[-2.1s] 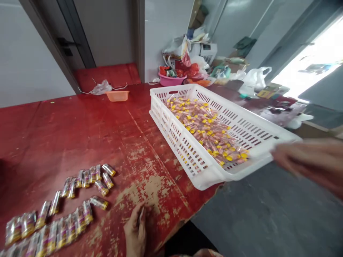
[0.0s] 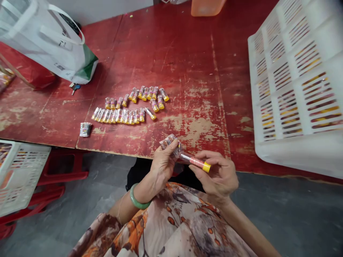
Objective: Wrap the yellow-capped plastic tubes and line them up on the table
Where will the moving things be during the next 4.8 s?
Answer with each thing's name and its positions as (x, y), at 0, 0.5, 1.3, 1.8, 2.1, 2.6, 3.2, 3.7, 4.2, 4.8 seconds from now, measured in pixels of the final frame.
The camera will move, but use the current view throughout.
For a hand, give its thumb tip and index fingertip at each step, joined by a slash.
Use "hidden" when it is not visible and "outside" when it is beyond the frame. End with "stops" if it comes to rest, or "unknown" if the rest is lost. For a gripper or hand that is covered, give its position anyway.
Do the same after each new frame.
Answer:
yellow-capped plastic tube: (195, 162) (196, 167) (203, 162) (193, 161) (186, 161) (196, 163) (202, 166) (199, 167) (193, 163) (195, 163)
small bunch of printed wrapper sleeves: (171, 145) (174, 144) (184, 146) (165, 144) (164, 146) (172, 145) (175, 146) (176, 147) (175, 147) (175, 144)
left hand: (179, 141)/(174, 141) (181, 138)/(176, 140) (197, 148)/(191, 144) (172, 139)/(170, 136) (173, 142)/(171, 140) (177, 140)/(175, 138) (180, 140)/(176, 140) (182, 142)/(178, 144) (182, 141)/(178, 144) (185, 144)/(180, 145)
right hand: (192, 168)/(207, 164) (192, 170)/(203, 172) (198, 154)/(195, 160) unknown

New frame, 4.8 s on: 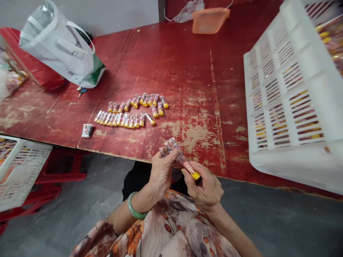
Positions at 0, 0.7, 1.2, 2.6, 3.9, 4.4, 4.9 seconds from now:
yellow-capped plastic tube: (188, 167) (182, 159) (182, 157) (183, 161) (158, 136) stops
small bunch of printed wrapper sleeves: (170, 148) (171, 156) (172, 157) (173, 158) (158, 144) (159, 145) (171, 145)
left hand: (179, 149)/(175, 150) (184, 159)/(182, 158) (185, 160)/(183, 159) (185, 164)/(186, 162) (161, 146)/(162, 143) (161, 146)/(158, 145) (174, 145)/(171, 144)
right hand: (185, 170)/(193, 165) (187, 170)/(189, 163) (187, 168)/(185, 164) (181, 170)/(188, 148) unknown

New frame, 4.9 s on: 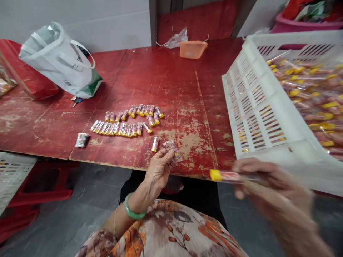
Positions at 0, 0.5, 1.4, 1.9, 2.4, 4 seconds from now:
yellow-capped plastic tube: hidden (196, 246) (201, 168) (186, 160) (184, 161) hidden
left hand: (175, 150)/(171, 149) (177, 152)/(172, 152) (182, 151)/(180, 153) (184, 155)/(180, 154) (186, 163)/(185, 161) (122, 145)/(125, 146)

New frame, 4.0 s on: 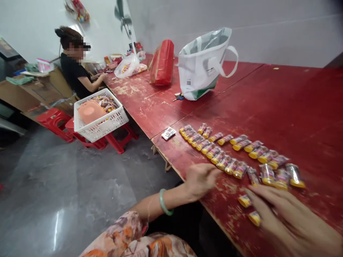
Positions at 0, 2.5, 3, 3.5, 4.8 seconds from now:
stack of printed wrapper sleeves: (168, 133) outside (287, 235) outside outside
left hand: (218, 170)/(215, 171) outside outside/(295, 236) outside outside

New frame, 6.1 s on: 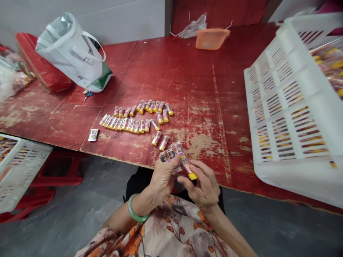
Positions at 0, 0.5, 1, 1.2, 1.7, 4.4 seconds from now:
yellow-capped plastic tube: (187, 166) (184, 163) (179, 162) (179, 163) (178, 161) (167, 138)
stack of printed wrapper sleeves: (170, 155) (170, 162) (166, 161) (166, 164) (165, 159) (180, 151)
left hand: (181, 155)/(179, 154) (187, 166)/(183, 162) (182, 166)/(179, 161) (182, 167)/(180, 163) (180, 163)/(178, 160) (191, 158)/(187, 153)
right hand: (184, 176)/(192, 167) (187, 171)/(190, 164) (186, 172)/(183, 165) (184, 172)/(183, 166) (185, 171)/(183, 163) (253, 176)/(244, 172)

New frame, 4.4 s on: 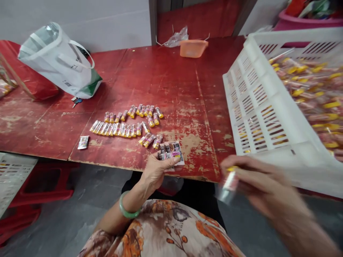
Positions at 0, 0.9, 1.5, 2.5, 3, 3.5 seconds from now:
yellow-capped plastic tube: (229, 185) (200, 181) (200, 225) (217, 185) (195, 180) (196, 183)
stack of printed wrapper sleeves: (171, 152) (170, 156) (178, 154) (185, 152) (170, 155) (171, 155)
left hand: (181, 158)/(178, 153) (179, 154)/(179, 150) (189, 155)/(184, 148) (198, 158)/(188, 148) (183, 159)/(175, 151) (184, 158)/(177, 153)
right hand: (235, 169)/(228, 166) (200, 167)/(200, 168) (204, 236)/(197, 224) (215, 179)/(209, 162) (192, 180)/(192, 163) (194, 185)/(189, 171)

